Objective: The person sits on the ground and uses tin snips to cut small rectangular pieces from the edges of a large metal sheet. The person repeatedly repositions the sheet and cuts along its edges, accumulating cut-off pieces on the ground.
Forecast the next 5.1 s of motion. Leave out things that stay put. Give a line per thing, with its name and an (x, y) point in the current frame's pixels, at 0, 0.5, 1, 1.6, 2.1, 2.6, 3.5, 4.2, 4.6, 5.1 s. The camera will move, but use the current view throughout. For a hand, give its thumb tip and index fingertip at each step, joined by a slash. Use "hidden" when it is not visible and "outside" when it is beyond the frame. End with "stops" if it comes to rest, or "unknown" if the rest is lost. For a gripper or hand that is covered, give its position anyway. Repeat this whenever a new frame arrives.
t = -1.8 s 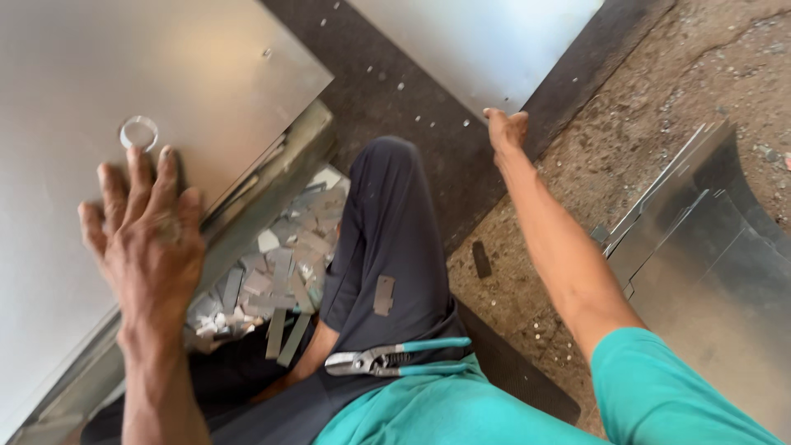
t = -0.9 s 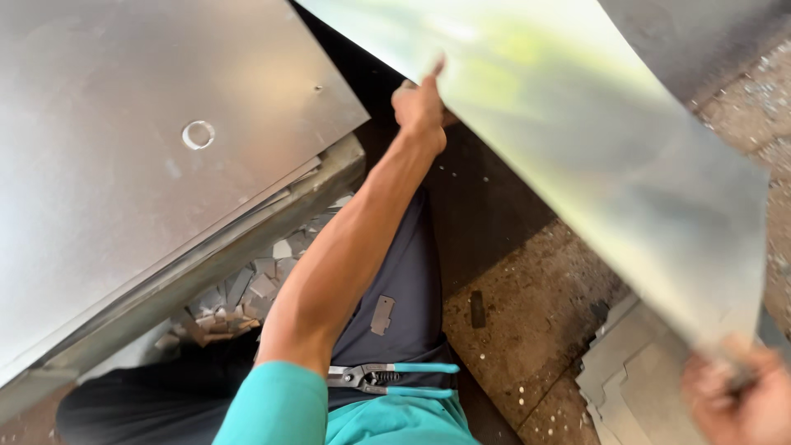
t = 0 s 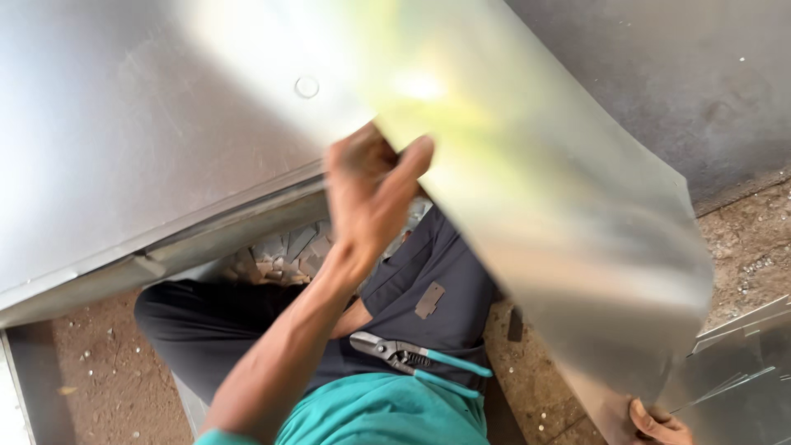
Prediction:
large metal sheet: (507, 161) (322, 179) (272, 203) (292, 209) (304, 210) (307, 214) (283, 242) (224, 313) (223, 311) (218, 285)
teal-handled tin snips: (412, 358) (412, 358) (412, 358) (412, 358) (412, 358) (412, 358) (406, 369) (377, 316) (354, 290) (381, 291)
small flat metal template: (429, 299) (429, 299) (429, 299) (510, 251) (495, 250) (480, 250) (473, 272) stops
left hand: (425, 141)/(421, 152) (260, 299)/(265, 305) (150, 288)/(168, 290) (372, 249)/(421, 218) (373, 250)/(420, 218) (374, 251)/(421, 218) (374, 238)/(385, 234) (262, 350)/(266, 343) (267, 347)/(270, 347) (254, 307)/(257, 292)
right hand: (620, 378)/(613, 380) (600, 323)/(606, 314) (490, 200)/(500, 192) (502, 266)/(509, 253) (415, 242)/(424, 233) (482, 255)/(485, 242) (444, 413)/(453, 373) (418, 354)/(395, 333) (394, 319)/(381, 314) (395, 351)/(390, 330)

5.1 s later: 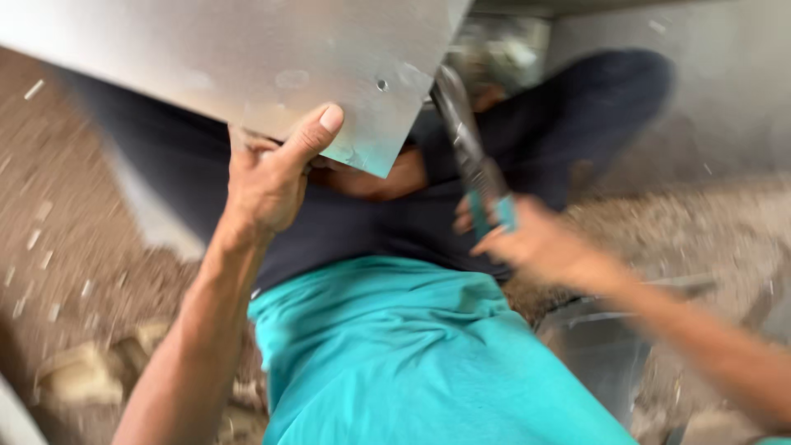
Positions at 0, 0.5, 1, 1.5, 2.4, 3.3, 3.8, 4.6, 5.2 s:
large metal sheet: (272, 56) (424, 60) (398, 73) (406, 63) (362, 45) outside outside (366, 92) (395, 87)
teal-handled tin snips: (475, 161) (477, 209) (474, 201) (498, 173) (518, 230) (508, 176) (497, 168) (510, 184) (509, 167)
left hand: (329, 121)/(328, 95) (522, 111)/(518, 117) (490, 123)/(476, 118) (498, 125)/(495, 126) (562, 106)/(557, 89) (558, 92)/(553, 94) (560, 100)/(560, 100) (403, 170)/(372, 133) (421, 174)/(394, 131)
right hand: (477, 240)/(459, 207) (452, 280)/(442, 225) (453, 254)/(440, 240) (468, 233)/(455, 217) (499, 279)/(496, 278) (478, 237)/(464, 194) (462, 221)/(454, 199) (556, 241)/(519, 213) (558, 206)/(554, 201)

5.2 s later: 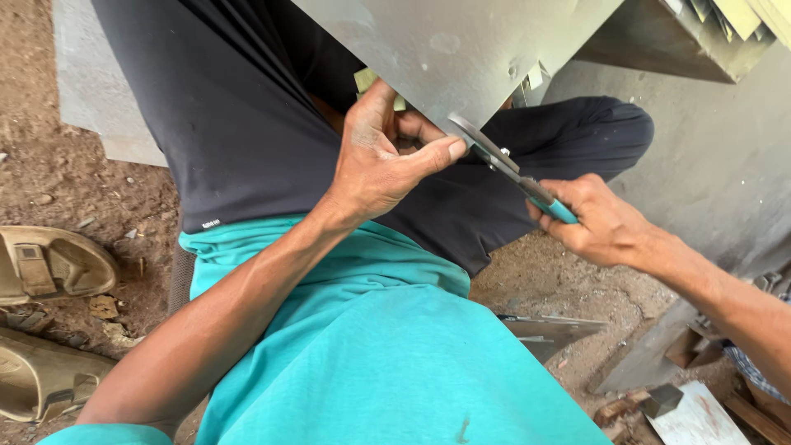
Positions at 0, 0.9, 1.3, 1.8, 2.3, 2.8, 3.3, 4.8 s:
large metal sheet: (457, 49) outside (500, 33) (462, 14) (466, 14) (483, 3) outside outside
teal-handled tin snips: (513, 173) (497, 200) (495, 194) (492, 200) (498, 197) (503, 177) (506, 196) (475, 180)
left hand: (449, 147)/(436, 95) (471, 102)/(463, 93) (555, 131)/(547, 125) (516, 105)/(515, 101) (523, 103)/(521, 99) (545, 118)/(540, 110) (529, 106)/(524, 100) (444, 27)/(443, 18)
right hand: (545, 221)/(540, 216) (478, 267)/(460, 234) (462, 254)/(453, 235) (479, 270)/(468, 241) (494, 259)/(481, 247) (458, 229)/(455, 214) (508, 268)/(494, 246) (481, 258)/(463, 227)

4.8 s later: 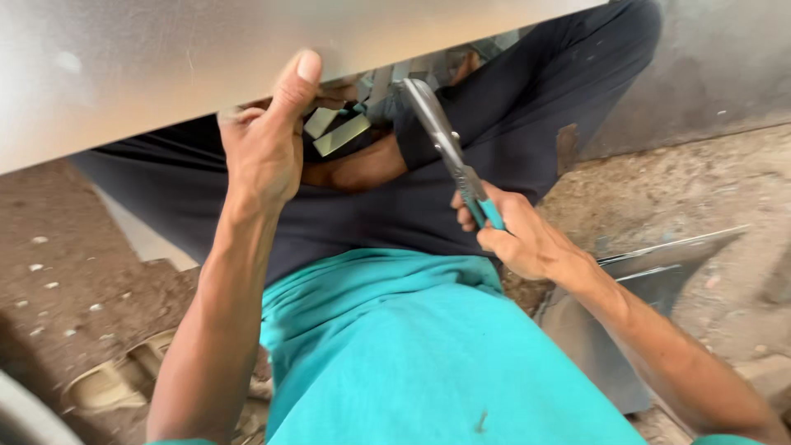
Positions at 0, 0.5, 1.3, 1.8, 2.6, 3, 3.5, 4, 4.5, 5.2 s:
large metal sheet: (222, 49) (227, 66) (207, 29) (222, 55) (58, 146) (28, 159) (119, 114) (94, 113) (99, 92) (269, 47)
teal-handled tin snips: (455, 161) (441, 125) (433, 119) (464, 120) (266, 141) (294, 111) (360, 134) (449, 176) (439, 214) (439, 214)
small flat metal template: (566, 147) (566, 147) (566, 147) (566, 147) (566, 147) (566, 147) (566, 147) (566, 147) (591, 164) (489, 121)
left hand: (307, 71)/(309, 59) (308, 79)/(311, 62) (379, 32)/(379, 18) outside (77, 156)/(110, 127) (76, 161)/(95, 132) (312, 92)/(318, 73) (336, 49)/(330, 49) (26, 227)/(21, 230) (397, 125)/(405, 139)
right hand: (489, 238)/(464, 211) (499, 184)/(487, 182) (427, 206)/(434, 182) (469, 195)/(467, 189) (376, 190)/(350, 167) (399, 139)/(397, 131) (378, 234)/(375, 227) (500, 213)/(506, 192) (574, 136)/(586, 123) (495, 115)/(474, 101)

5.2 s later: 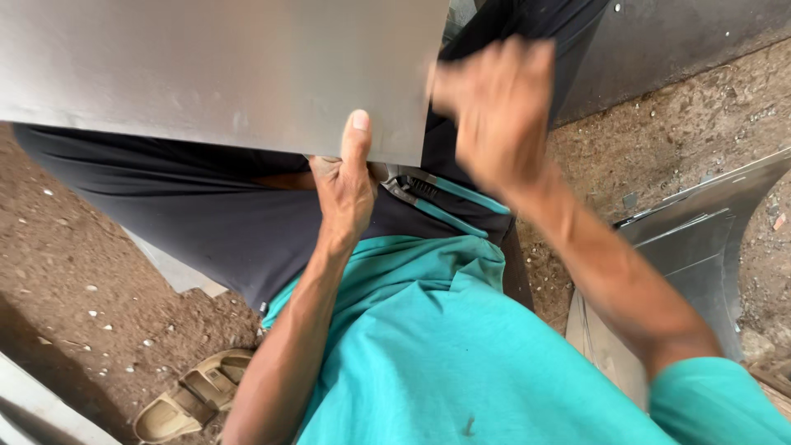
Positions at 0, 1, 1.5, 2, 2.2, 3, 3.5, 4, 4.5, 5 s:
large metal sheet: (222, 68) (206, 51) (204, 51) (210, 55) (206, 56) (198, 29) outside outside (341, 5) (204, 72)
teal-handled tin snips: (426, 193) (426, 193) (426, 193) (426, 193) (426, 193) (411, 181) (491, 237) (506, 139) (500, 140) (414, 183)
small flat metal template: (431, 82) (426, 44) (436, 46) (454, 37) (446, 34) (483, 140) stops
left hand: (358, 113)/(373, 127) (361, 112)/(373, 145) (368, 123)/(379, 139) (368, 116)/(375, 118) (372, 115)/(383, 144) (233, 117)/(256, 122) (398, 54)/(408, 57) (478, 55)/(479, 60) (481, 57)/(482, 58) (109, 107)/(126, 121)
right hand: (438, 75)/(415, 68) (434, 27)/(424, 23) (461, 39)/(451, 32) (483, 45)/(463, 44) (460, 39)/(439, 26) (447, 208)/(462, 174) (501, 265)/(499, 244) (492, 217)/(468, 193) (485, 215)/(470, 211) (468, 221)/(448, 211)

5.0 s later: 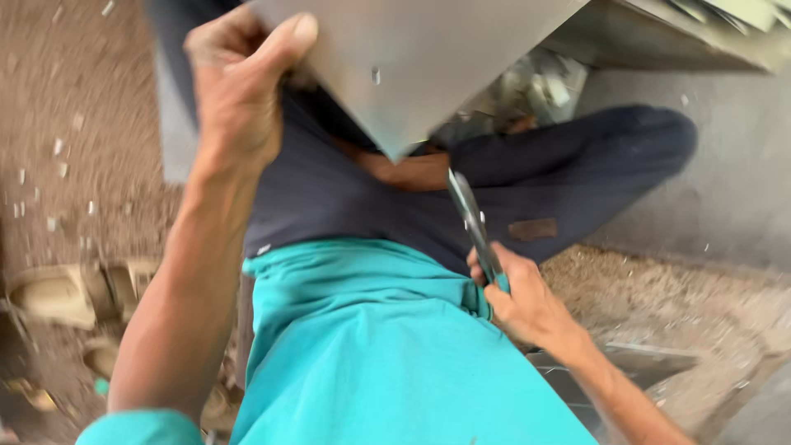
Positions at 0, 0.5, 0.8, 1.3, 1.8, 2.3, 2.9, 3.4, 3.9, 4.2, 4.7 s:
large metal sheet: (420, 49) (418, 43) (413, 52) (398, 35) (380, 22) (408, 25) outside (286, 26) (514, 67) (517, 76) (508, 77)
teal-handled tin snips: (478, 235) (430, 181) (433, 180) (413, 159) (409, 151) (524, 200) (372, 104) (396, 111) (548, 245) (540, 230) (553, 210)
narrow rectangular metal strip: hidden hidden hidden (364, 125) (341, 134) hidden hidden hidden hidden hidden hidden
left hand: (329, 20)/(320, 36) (366, 129)/(370, 133) (366, 131)/(368, 135) (370, 147)/(368, 153) (349, 150)/(344, 147) (412, 120)/(411, 101) (221, 86)/(232, 58) (188, 39)/(208, 74) (584, 170)/(580, 165) (565, 174)/(563, 170) (564, 170)/(559, 166)
right hand: (492, 290)/(477, 271) (462, 245)/(438, 210) (467, 240)/(450, 223) (449, 220)/(442, 212) (449, 212)/(444, 208) (536, 250)/(528, 245) (447, 160)/(422, 143) (469, 166)/(459, 158) (495, 300)/(487, 256) (492, 283)/(487, 243) (499, 264)/(492, 244)

